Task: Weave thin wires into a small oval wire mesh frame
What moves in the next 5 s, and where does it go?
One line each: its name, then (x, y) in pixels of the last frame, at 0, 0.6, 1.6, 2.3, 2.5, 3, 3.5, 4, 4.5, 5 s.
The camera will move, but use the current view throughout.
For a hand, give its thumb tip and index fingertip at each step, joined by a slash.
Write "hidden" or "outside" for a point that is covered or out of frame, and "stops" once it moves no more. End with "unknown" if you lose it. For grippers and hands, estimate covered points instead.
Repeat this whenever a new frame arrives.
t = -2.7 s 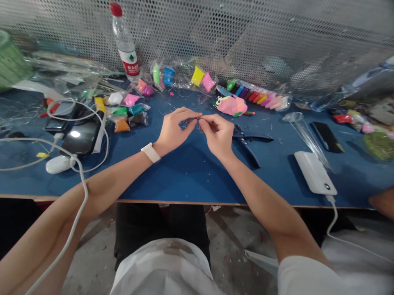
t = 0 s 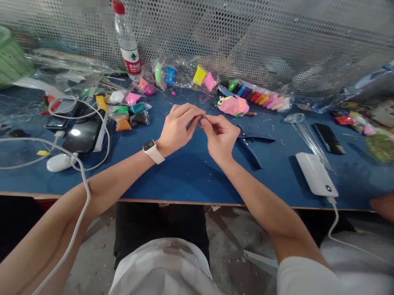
small oval wire mesh frame: (201, 122) (203, 121) (203, 109) (201, 108) (200, 108) (200, 108) (203, 107) (204, 107) stops
left hand: (199, 115)/(205, 115) (201, 117)/(206, 115) (206, 119)/(199, 124) (206, 115)/(199, 123) (206, 116)/(198, 122) (207, 119)/(197, 124) (201, 120)/(196, 125) (205, 119)/(196, 125) (205, 119)/(197, 124) (201, 117)/(197, 121)
right hand: (202, 119)/(199, 118) (205, 117)/(201, 119) (204, 120)/(197, 119) (200, 121)/(198, 118) (200, 120)/(198, 118) (200, 117)/(200, 121) (198, 120)/(202, 120) (201, 120)/(204, 120) (201, 118)/(203, 119) (200, 120)/(209, 115)

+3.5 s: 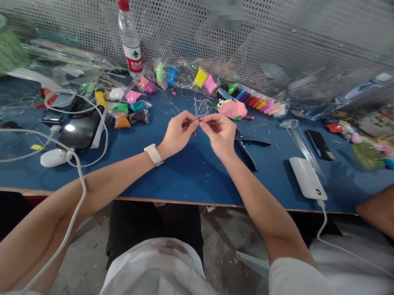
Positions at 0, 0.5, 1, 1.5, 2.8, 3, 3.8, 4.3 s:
small oval wire mesh frame: (203, 108) (205, 108) (206, 107) (206, 106) (205, 114) (202, 117) hidden hidden
left hand: (201, 122)/(195, 126) (205, 120)/(196, 125) (205, 120)/(196, 125) (202, 118)/(197, 122) (195, 122)/(198, 119) (193, 118)/(196, 118) (196, 121)/(195, 125) (196, 121)/(192, 127)
right hand: (199, 121)/(202, 122) (201, 121)/(204, 122) (201, 120)/(203, 120) (200, 121)/(209, 117) (205, 120)/(206, 126) (200, 121)/(202, 126) (200, 122)/(201, 129) (199, 124)/(200, 130)

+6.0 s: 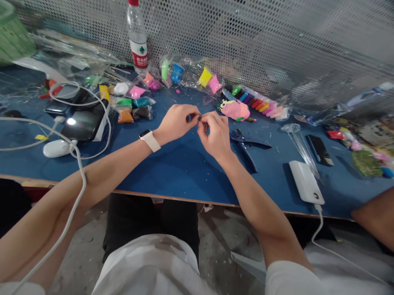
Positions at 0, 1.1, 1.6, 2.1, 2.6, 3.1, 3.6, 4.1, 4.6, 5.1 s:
small oval wire mesh frame: (201, 121) (197, 126) (197, 128) (199, 127) (201, 127) (202, 127) (194, 134) stops
left hand: (194, 118)/(196, 123) (195, 121)/(196, 127) (198, 123)/(196, 128) (197, 124)/(197, 126) (198, 124)/(199, 126) (198, 121)/(195, 125) (187, 128)/(191, 128) (189, 138)/(193, 127) (189, 128)/(192, 129) (189, 124)/(189, 128)
right hand: (200, 122)/(199, 127) (201, 126)/(199, 129) (201, 126)/(198, 129) (200, 124)/(198, 128) (201, 123)/(198, 128) (203, 129)/(201, 125) (195, 141)/(194, 128) (191, 140)/(194, 127) (188, 139)/(192, 129) (186, 139)/(192, 132)

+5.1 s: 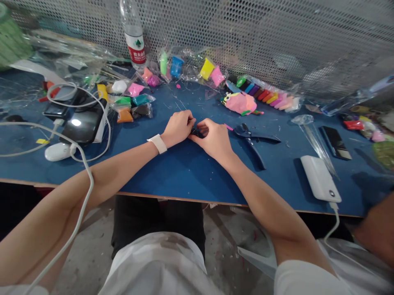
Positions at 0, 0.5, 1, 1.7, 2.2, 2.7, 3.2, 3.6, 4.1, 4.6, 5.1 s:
left hand: (191, 120)/(191, 126) (192, 119)/(190, 124) (193, 122)/(191, 127) (196, 116)/(189, 125) (201, 114)/(200, 119) (200, 121)/(198, 126) (197, 125)/(196, 131) (196, 129)/(195, 134) stops
right hand: (188, 137)/(194, 129) (188, 136)/(193, 129) (188, 137)/(193, 130) (186, 130)/(194, 123) (203, 112)/(200, 112) (205, 116)/(207, 123) (203, 128)/(204, 130) (205, 134)/(204, 134) (206, 136)/(205, 137) stops

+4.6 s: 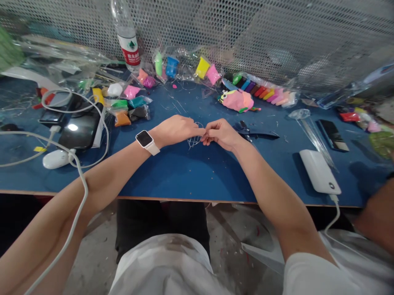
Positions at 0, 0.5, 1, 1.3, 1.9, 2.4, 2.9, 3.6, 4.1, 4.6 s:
small oval wire mesh frame: (195, 136) (195, 136) (196, 142) (196, 145) (195, 149) (195, 152) stops
left hand: (194, 130)/(193, 136) (195, 130)/(195, 136) (202, 135)/(198, 141) (203, 137)/(201, 145) (203, 141)/(200, 149) (202, 145)/(198, 153) (203, 149)/(201, 155) (206, 149)/(201, 154) (205, 148)/(201, 154) (205, 150)/(203, 156)
right hand: (203, 136)/(205, 137) (204, 136)/(207, 137) (207, 137)/(206, 141) (206, 140)/(203, 144) (204, 146)/(202, 148) (204, 150)/(203, 154) stops

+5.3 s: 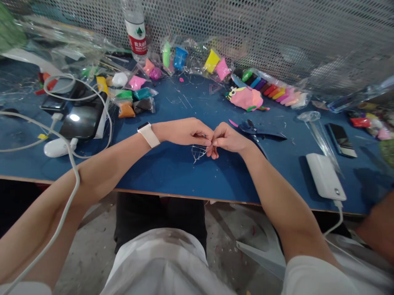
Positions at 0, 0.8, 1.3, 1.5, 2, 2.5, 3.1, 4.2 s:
small oval wire mesh frame: (199, 150) (203, 148) (205, 147) (205, 147) (208, 147) (209, 149) (211, 149) (213, 148)
left hand: (212, 148)/(207, 152) (218, 148)/(209, 151) (226, 148)/(210, 148) (229, 147)/(210, 147) (231, 144)/(212, 147) (233, 145)/(213, 149) (235, 146)/(215, 148) (236, 144)/(218, 147)
right hand: (209, 147)/(207, 150) (213, 141)/(212, 147) (214, 139)/(213, 146) (214, 139)/(213, 146) (216, 138)/(214, 146) (220, 137)/(215, 146) (222, 136)/(218, 147) (223, 134)/(220, 147)

